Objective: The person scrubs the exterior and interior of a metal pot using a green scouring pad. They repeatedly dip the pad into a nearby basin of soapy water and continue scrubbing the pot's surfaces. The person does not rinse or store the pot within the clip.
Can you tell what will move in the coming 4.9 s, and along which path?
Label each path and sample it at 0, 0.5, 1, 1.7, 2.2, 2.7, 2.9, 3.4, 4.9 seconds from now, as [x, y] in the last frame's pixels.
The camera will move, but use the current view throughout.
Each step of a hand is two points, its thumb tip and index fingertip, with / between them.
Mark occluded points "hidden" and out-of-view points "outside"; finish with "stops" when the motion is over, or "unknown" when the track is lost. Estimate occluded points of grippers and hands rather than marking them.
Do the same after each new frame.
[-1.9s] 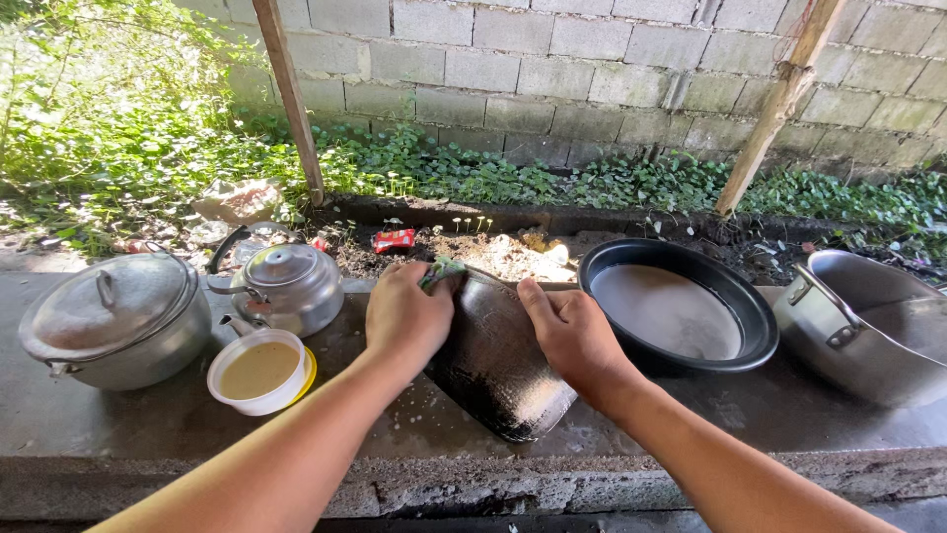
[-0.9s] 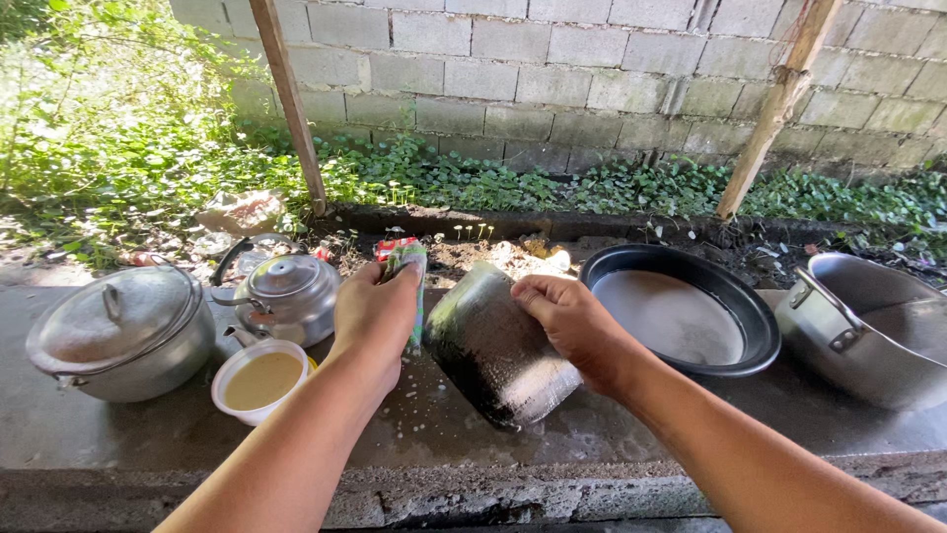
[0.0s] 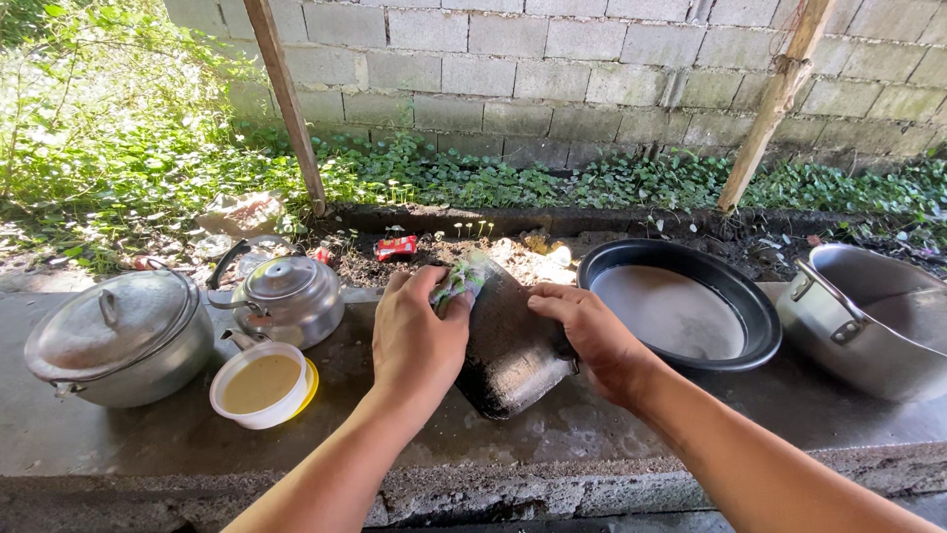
soot-blackened metal pot: [509, 338] [533, 363] [521, 355] [516, 347] [530, 341] [526, 340] [516, 342] [518, 349] [543, 352]
green scouring pad: [457, 284] [510, 285] [477, 265] [459, 284] [485, 293] [507, 332] [435, 287] [448, 288] [525, 293]
left hand: [466, 296]/[444, 279] [506, 317]/[499, 281] [476, 281]/[458, 264] [467, 289]/[457, 263] [479, 309]/[477, 280] [496, 352]/[495, 321] [438, 291]/[424, 274] [453, 301]/[437, 285] [511, 336]/[512, 302]
right hand: [535, 299]/[518, 300] [539, 272]/[521, 304] [543, 285]/[527, 319] [532, 265]/[530, 303] [520, 261]/[506, 290] [523, 263]/[513, 295] [523, 272]/[507, 294] [536, 279]/[528, 313] [550, 283]/[526, 308]

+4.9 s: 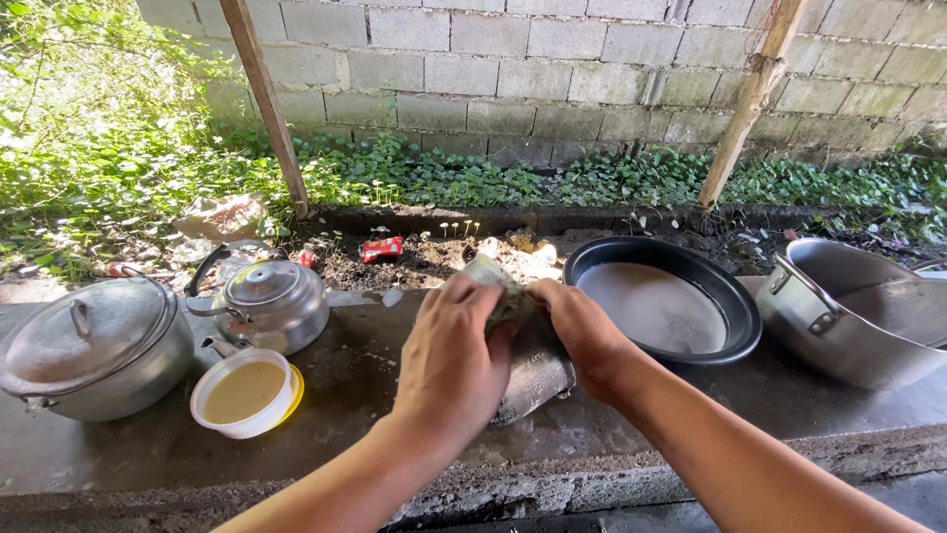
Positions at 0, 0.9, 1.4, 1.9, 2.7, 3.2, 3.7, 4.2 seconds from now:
soot-blackened metal pot: [525, 355] [525, 359] [525, 351] [502, 319] [530, 341] [506, 334] [500, 319] [515, 351]
green scouring pad: [506, 298] [520, 277] [510, 309] [529, 370] [536, 382] [466, 323] [531, 364] [467, 293]
left hand: [493, 340]/[493, 306] [509, 290]/[508, 266] [494, 324]/[491, 294] [515, 385]/[522, 358] [533, 398]/[533, 370] [470, 338]/[458, 308] [519, 376]/[527, 343] [461, 316]/[460, 281]
right hand: [531, 286]/[508, 311] [553, 290]/[528, 318] [550, 279]/[526, 314] [527, 262]/[506, 289] [506, 267]/[507, 295] [519, 277]/[508, 297] [520, 260]/[513, 291] [521, 277]/[531, 316]

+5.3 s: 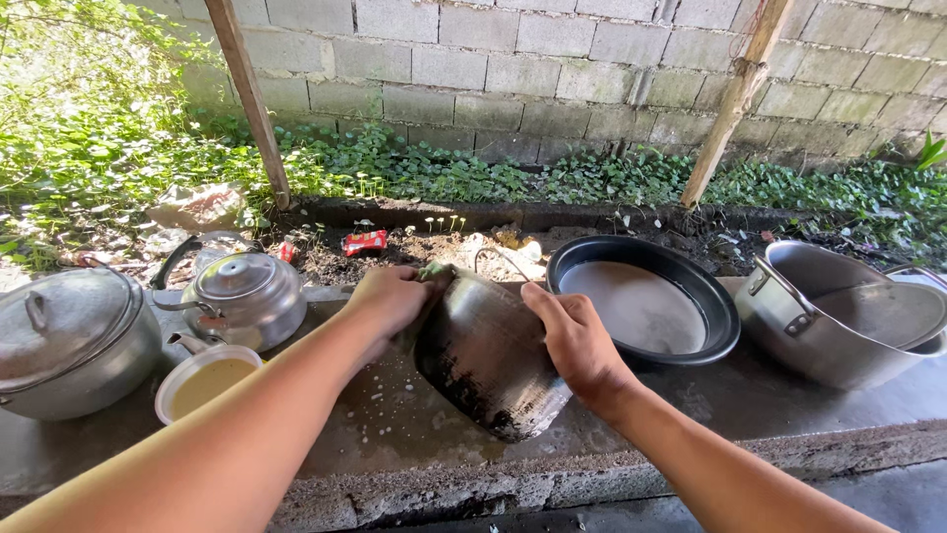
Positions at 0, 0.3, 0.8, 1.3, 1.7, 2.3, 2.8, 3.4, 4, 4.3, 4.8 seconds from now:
soot-blackened metal pot: [491, 354] [524, 361] [519, 352] [513, 340] [517, 341] [520, 349] [545, 363] [487, 358] [509, 361] [501, 359] [517, 377]
green scouring pad: [435, 277] [505, 284] [508, 316] [509, 334] [467, 295] [474, 316] [479, 318] [420, 289] [452, 284] [435, 283] [461, 295]
left hand: [431, 289]/[438, 296] [493, 310]/[491, 284] [506, 344]/[504, 305] [482, 370]/[487, 332] [472, 318]/[467, 293] [475, 337]/[469, 309] [479, 331]/[472, 309] [430, 310]/[414, 284] [447, 302]/[440, 289] [438, 292]/[423, 275] [451, 310]/[450, 295]
right hand: [530, 288]/[562, 334] [538, 272]/[516, 310] [539, 274]/[521, 316] [543, 264]/[522, 309] [554, 264]/[550, 313] [553, 276]/[540, 319] [518, 285]/[520, 313] [509, 288]/[494, 319] [527, 297]/[520, 344] [519, 292]/[509, 331] [513, 292]/[503, 324]

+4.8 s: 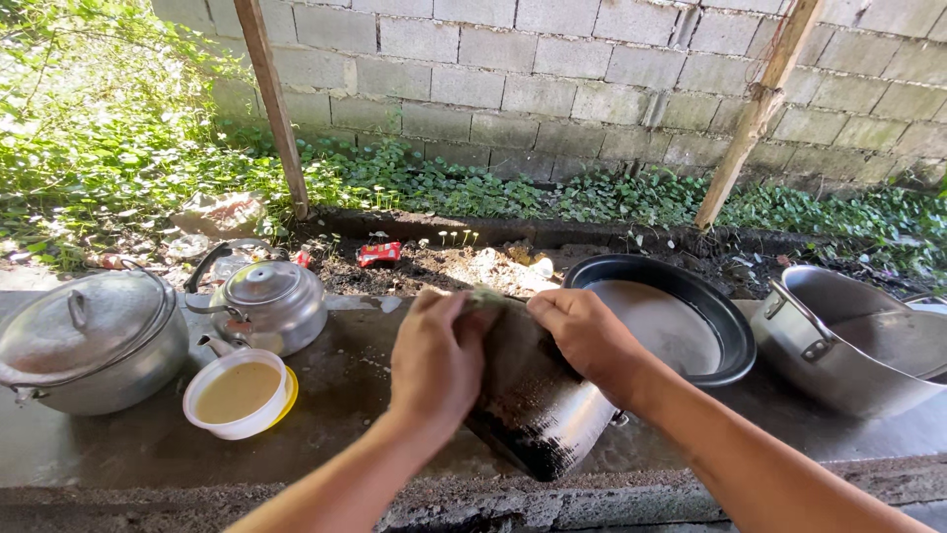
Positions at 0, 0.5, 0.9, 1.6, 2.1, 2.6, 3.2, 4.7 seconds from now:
soot-blackened metal pot: [534, 388] [513, 365] [504, 361] [510, 329] [517, 355] [551, 384] [526, 372] [493, 356]
green scouring pad: [481, 305] [475, 279] [440, 291] [531, 376] [453, 308] [521, 377] [473, 304] [484, 318]
left hand: [472, 319]/[470, 305] [473, 294]/[466, 279] [449, 292]/[436, 276] [516, 392]/[520, 370] [456, 327]/[444, 316] [514, 399]/[509, 365] [467, 317]/[463, 295] [486, 349]/[474, 324]
right hand: [532, 304]/[521, 335] [535, 286]/[519, 322] [524, 299]/[505, 314] [514, 264]/[500, 290] [532, 287]/[514, 309] [526, 285]/[521, 313] [521, 267]/[536, 325] [519, 289]/[487, 311]

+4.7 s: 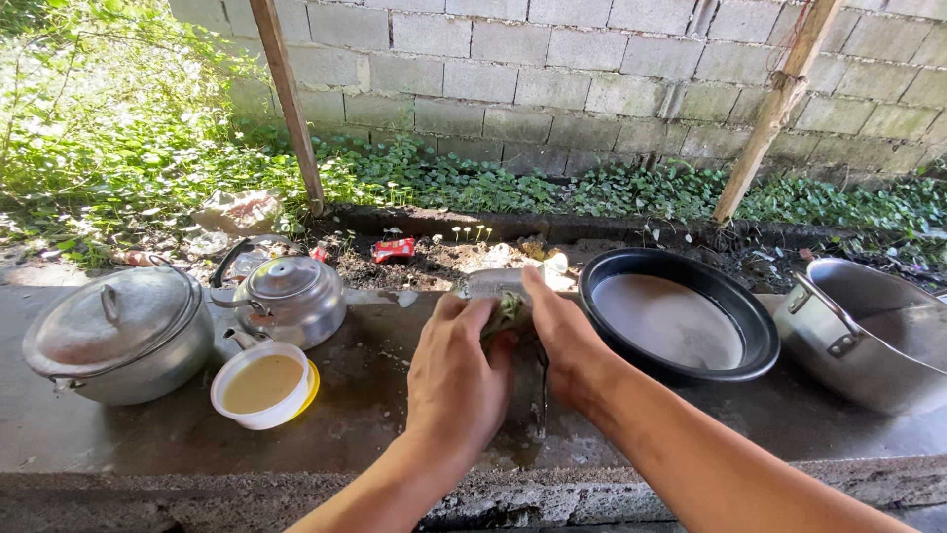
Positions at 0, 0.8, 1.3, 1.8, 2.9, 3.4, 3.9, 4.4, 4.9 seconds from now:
soot-blackened metal pot: [511, 348] [492, 375] [488, 379] [478, 384] [500, 367] [486, 369] [486, 383] [488, 382] [499, 357]
green scouring pad: [502, 309] [505, 303] [449, 287] [435, 288] [487, 303] [442, 285] [500, 291] [458, 294] [464, 288]
left hand: [504, 340]/[492, 315] [492, 306]/[476, 293] [457, 299]/[438, 276] [450, 296]/[433, 279] [479, 313]/[469, 306] [465, 296]/[454, 302] [496, 292]/[480, 299] [470, 297]/[447, 286] [478, 298]/[462, 303]
right hand: [536, 282]/[503, 304] [475, 350]/[461, 318] [537, 293]/[508, 289] [510, 299]/[507, 295] [515, 272]/[476, 280] [522, 300]/[480, 311] [504, 320]/[470, 325] [515, 324]/[493, 327] [509, 274]/[479, 277]

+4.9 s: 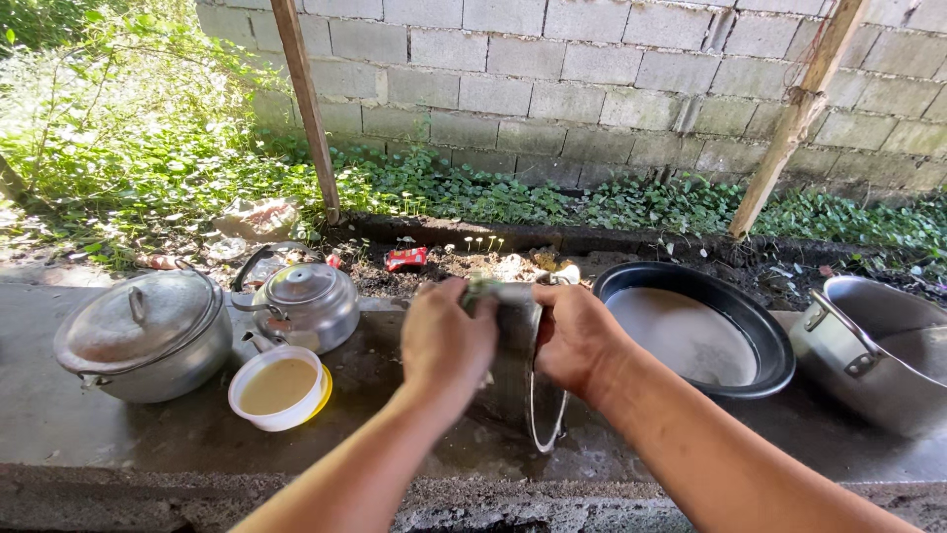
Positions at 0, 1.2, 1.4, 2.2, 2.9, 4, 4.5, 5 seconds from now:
soot-blackened metal pot: [512, 366] [514, 375] [503, 379] [494, 378] [496, 380] [504, 373] stops
green scouring pad: [479, 296] [471, 309] [456, 301] [396, 307] [442, 312] [488, 307] [453, 303] [456, 306]
left hand: [492, 307]/[476, 311] [476, 320]/[468, 317] [484, 310]/[472, 322] [404, 315]/[400, 325] [453, 320]/[430, 311] [480, 319]/[467, 308] [461, 318]/[437, 305] [462, 320]/[438, 307]
right hand: [524, 283]/[493, 285] [518, 292]/[518, 290] [523, 295]/[515, 294] [514, 288]/[501, 290] [520, 299]/[503, 297] [520, 294]/[484, 307] [544, 290]/[517, 299] [558, 286]/[513, 295]

